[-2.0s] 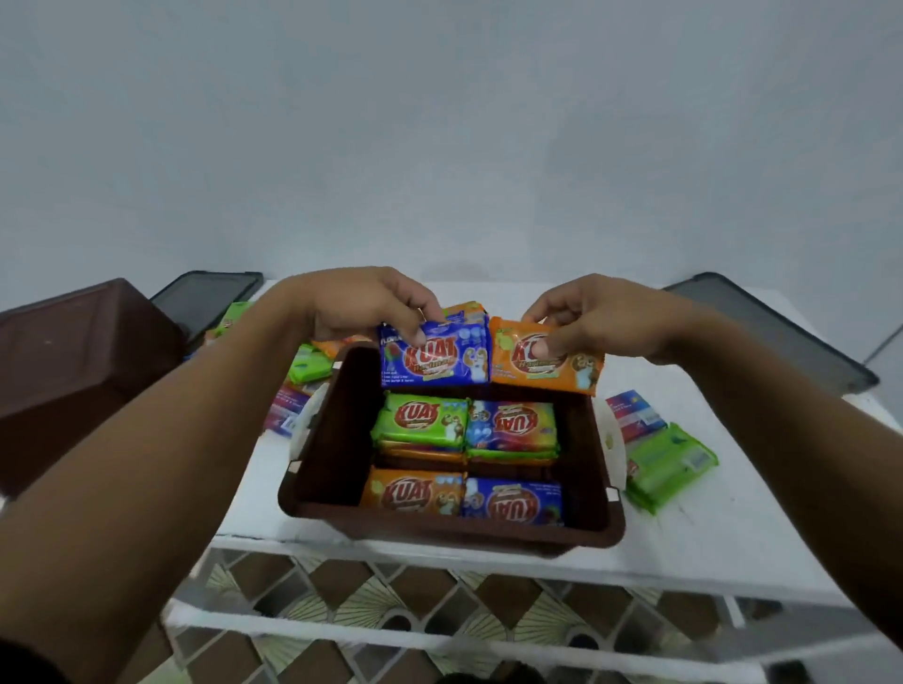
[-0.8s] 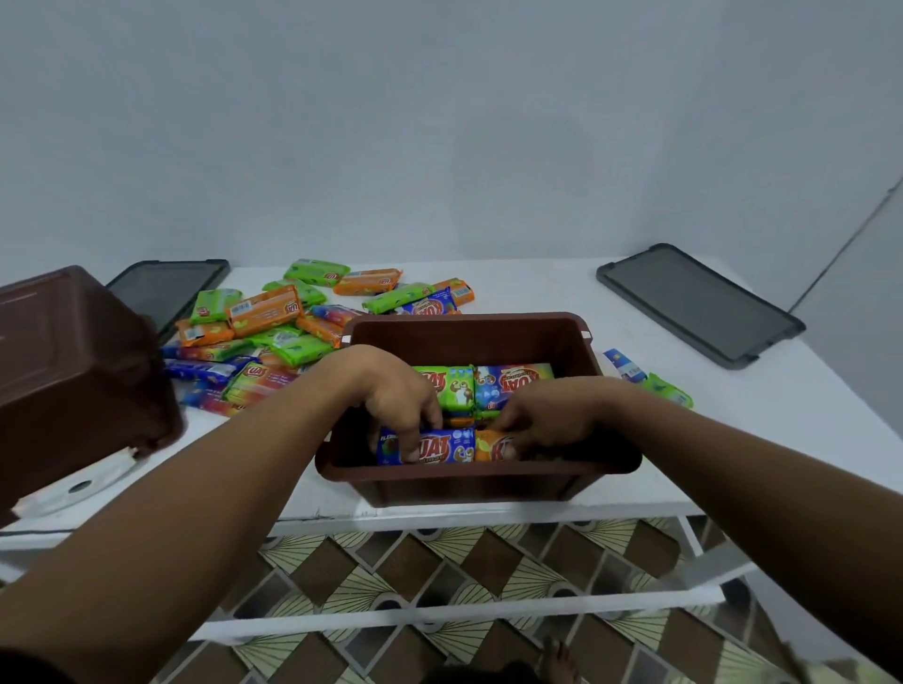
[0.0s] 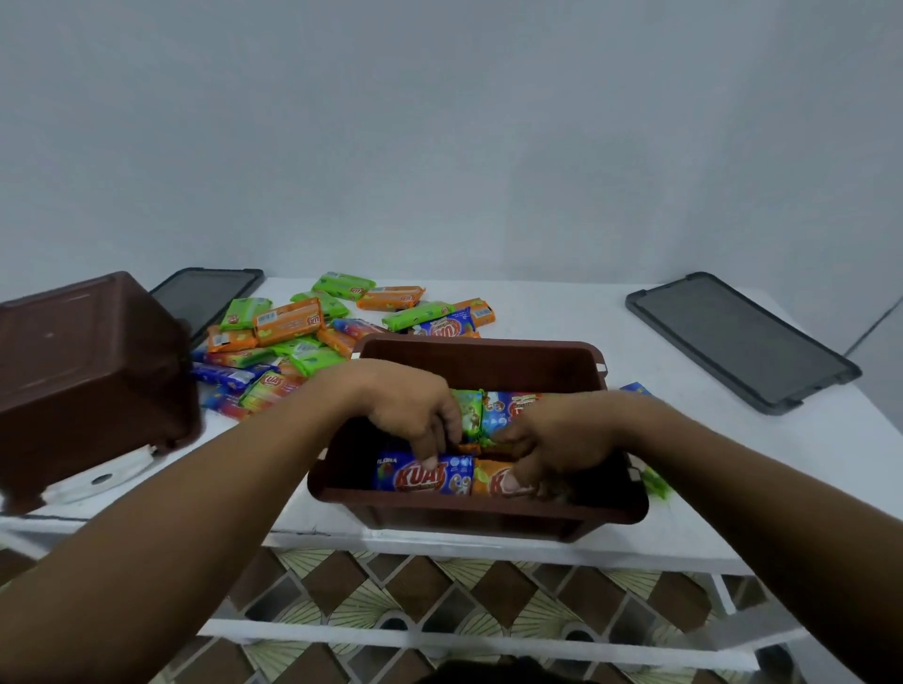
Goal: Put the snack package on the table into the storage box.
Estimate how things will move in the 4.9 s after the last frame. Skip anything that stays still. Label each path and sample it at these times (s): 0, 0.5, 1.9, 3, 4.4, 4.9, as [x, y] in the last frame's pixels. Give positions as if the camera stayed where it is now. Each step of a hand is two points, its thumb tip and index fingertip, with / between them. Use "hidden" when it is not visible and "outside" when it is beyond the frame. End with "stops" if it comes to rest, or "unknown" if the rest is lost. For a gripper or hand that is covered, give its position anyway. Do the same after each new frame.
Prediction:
rainbow snack packet: [635, 389] [635, 389] [648, 359] [464, 369] [450, 404] [439, 399]
green snack packet: [653, 481] [653, 481] [668, 413] [540, 359] [518, 406] [527, 402]
left hand: [434, 461]/[461, 441] [590, 342]/[584, 341] [640, 378]/[655, 373] [457, 408]/[454, 362] [451, 425]/[450, 402] [452, 311]/[454, 308]
right hand: [503, 479]/[492, 451] [613, 350]/[611, 344] [687, 413]/[678, 412] [530, 396]/[521, 338] [502, 422]/[503, 390] [518, 344]/[513, 338]

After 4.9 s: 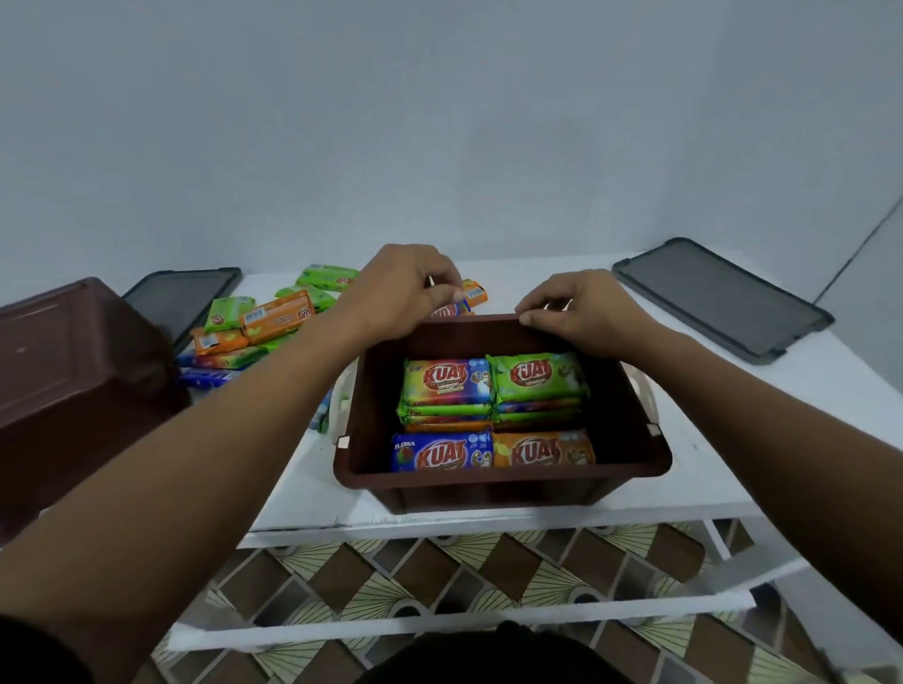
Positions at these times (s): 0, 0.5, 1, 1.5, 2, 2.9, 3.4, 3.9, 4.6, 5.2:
green snack packet: [413, 298] [413, 298] [413, 298] [415, 296] [416, 291] [446, 330] [445, 442] [447, 446] [448, 450] [450, 452]
orange snack packet: hidden [469, 313] [469, 313] [464, 319] [470, 317] [562, 303] [539, 439] [540, 443] [538, 443] [555, 446]
left hand: [458, 289]/[458, 287] [464, 234]/[462, 236] [424, 304]/[416, 298] [409, 316]/[401, 296] [395, 281]/[391, 282] [413, 329]/[440, 318] [421, 422]/[444, 426] [448, 448]/[446, 431] [454, 462]/[464, 440] [482, 256]/[477, 263]
right hand: [526, 318]/[519, 313] [516, 256]/[511, 255] [475, 318]/[460, 312] [472, 325]/[453, 330] [471, 333]/[463, 315] [537, 304]/[534, 296] [543, 459]/[504, 421] [523, 458]/[510, 441] [524, 454]/[505, 433] [518, 268]/[517, 270]

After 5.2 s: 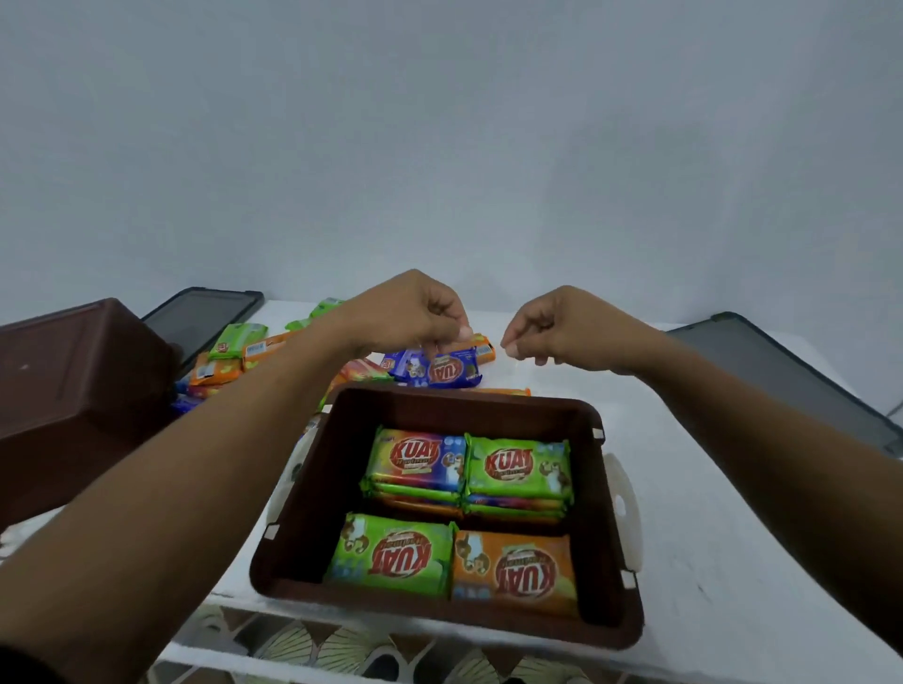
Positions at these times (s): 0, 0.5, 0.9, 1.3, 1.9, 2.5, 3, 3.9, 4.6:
blue snack packet: [440, 368] [440, 368] [455, 369] [445, 338] [430, 323] [420, 456] [423, 454] [422, 454] [416, 448]
orange snack packet: [497, 391] [497, 391] [493, 397] [518, 367] [509, 347] [498, 464] [500, 465] [506, 459] [515, 457]
left hand: [468, 331]/[462, 337] [454, 358]/[454, 342] [453, 386]/[442, 365] [450, 333]/[445, 323] [448, 360]/[444, 302] [432, 486]/[459, 401] [430, 492]/[451, 418] [419, 472]/[412, 441] [405, 309]/[415, 309]
right hand: [507, 349]/[507, 349] [503, 392]/[492, 377] [493, 403]/[486, 378] [513, 382]/[508, 368] [494, 355]/[496, 332] [479, 509]/[494, 450] [479, 510]/[488, 455] [492, 481]/[496, 444] [492, 321]/[491, 321]

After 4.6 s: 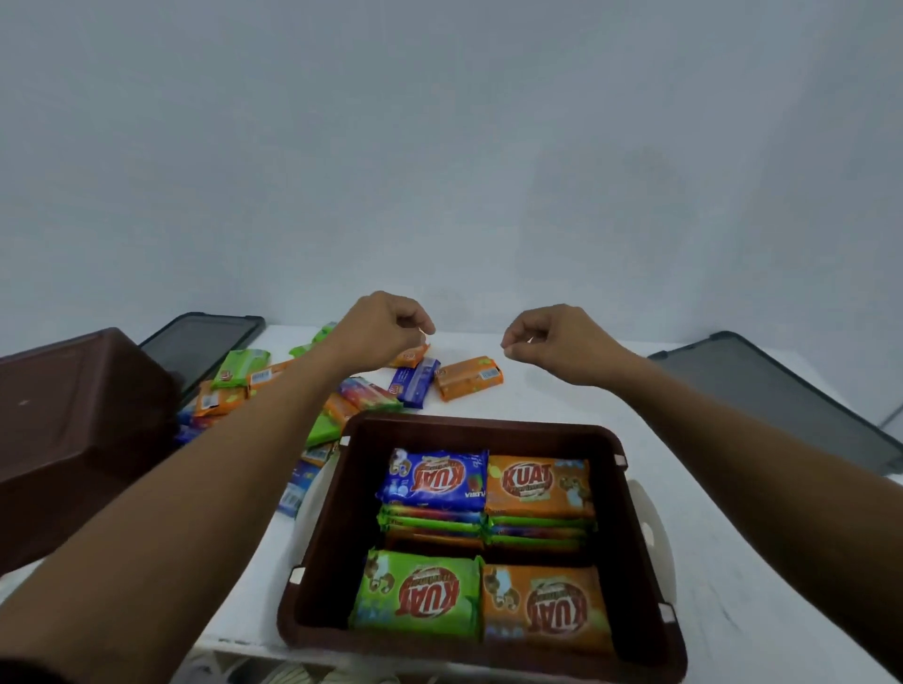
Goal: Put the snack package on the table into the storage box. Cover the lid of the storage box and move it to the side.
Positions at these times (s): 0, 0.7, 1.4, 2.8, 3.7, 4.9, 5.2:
orange snack packet: [409, 355] [407, 350] [413, 343] [429, 575] [428, 580] hidden hidden
orange snack packet: [468, 377] [464, 377] [490, 378] [550, 575] [545, 583] stops
left hand: [420, 336]/[429, 335] [394, 354]/[407, 328] [402, 347]/[409, 346] [455, 569]/[468, 560] [461, 611]/[469, 568] [734, 347]/[729, 354] [729, 338]/[730, 335]
right hand: [508, 347]/[506, 347] [476, 369]/[454, 348] [478, 372]/[484, 369] [524, 627]/[507, 568] [515, 619]/[507, 583] [791, 418]/[794, 419] [858, 466]/[872, 471]

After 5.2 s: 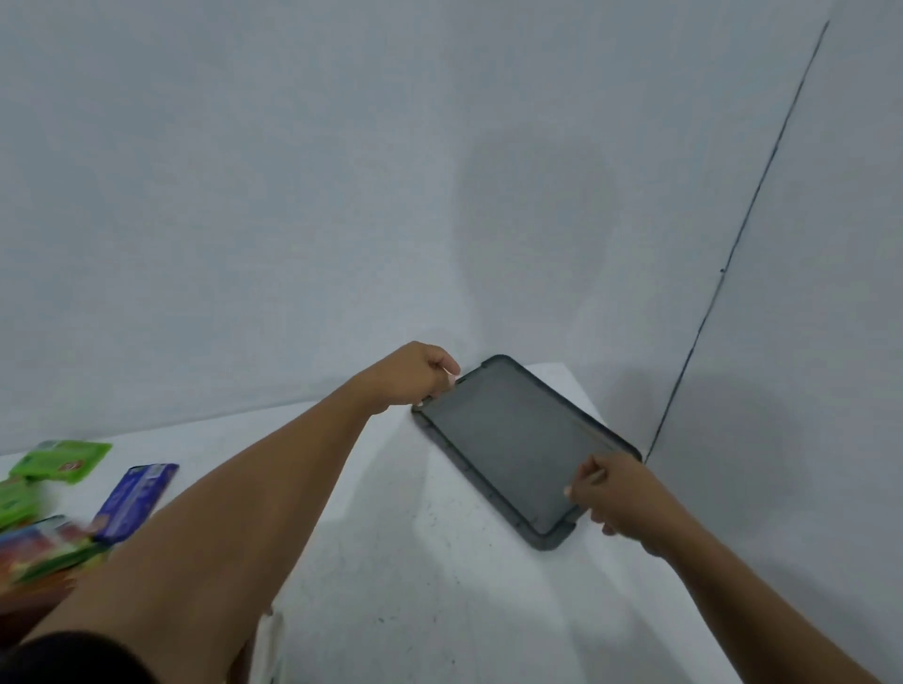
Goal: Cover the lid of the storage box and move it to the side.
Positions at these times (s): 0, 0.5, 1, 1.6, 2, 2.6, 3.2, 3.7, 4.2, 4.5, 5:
grey plastic box lid: [525, 447] [509, 444] [371, 416] [90, 497] [52, 670] outside outside outside outside outside outside
brown storage box: [141, 642] [141, 642] [141, 642] [141, 642] [141, 642] [141, 642] [141, 642] [141, 642] [141, 642] [141, 642] outside
left hand: [449, 381]/[456, 375] [441, 378]/[435, 390] [248, 388]/[257, 383] outside outside outside outside outside outside outside outside
right hand: [569, 493]/[582, 495] [586, 497]/[597, 494] [474, 446]/[482, 433] [276, 508]/[273, 491] [236, 634]/[242, 608] outside/[239, 682] outside outside outside outside [194, 671]/outside

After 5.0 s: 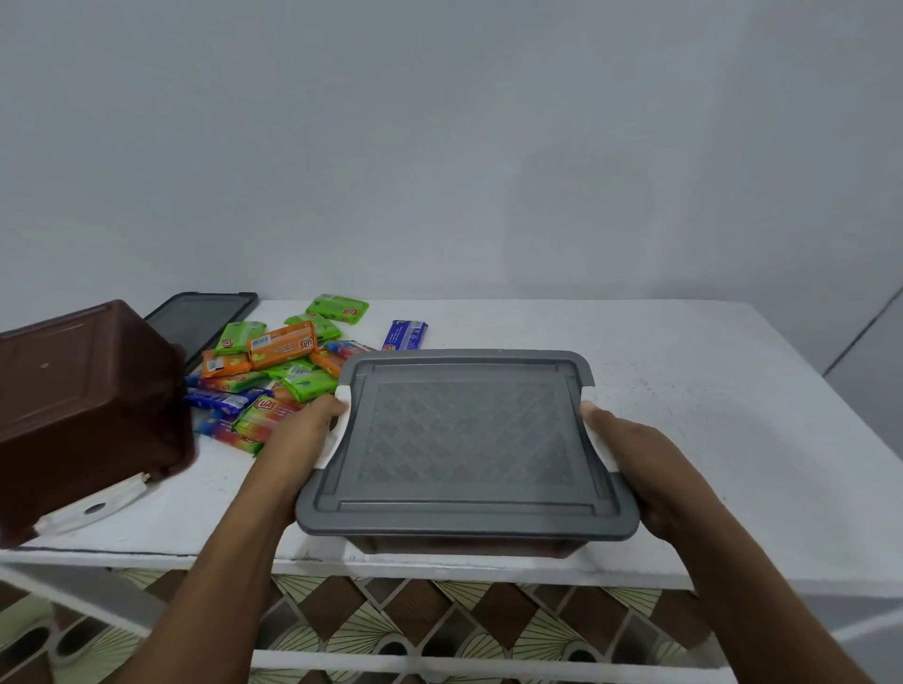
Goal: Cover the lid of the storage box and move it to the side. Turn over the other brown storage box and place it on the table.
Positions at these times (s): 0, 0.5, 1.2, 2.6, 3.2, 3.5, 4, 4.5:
grey plastic box lid: [466, 440] [467, 438] [582, 254] [567, 268] [567, 268] [567, 268] hidden hidden
brown storage box: [467, 543] [467, 540] [578, 330] [569, 325] [569, 325] [569, 325] hidden hidden
brown storage box: [88, 413] [88, 413] [88, 413] [88, 413] [88, 413] [88, 413] [88, 413] [119, 417]
left hand: [347, 400]/[357, 413] [349, 380]/[358, 394] [485, 211]/[474, 234] [496, 235]/[478, 262] [324, 277]/[319, 285] [162, 301]/[155, 311] outside outside/[19, 331]
right hand: [583, 401]/[567, 432] [588, 391]/[573, 425] [694, 218]/[686, 247] [640, 239]/[653, 237] [380, 273]/[379, 276] [220, 307]/[222, 309] [54, 444]/[33, 408] [54, 509]/[14, 491]

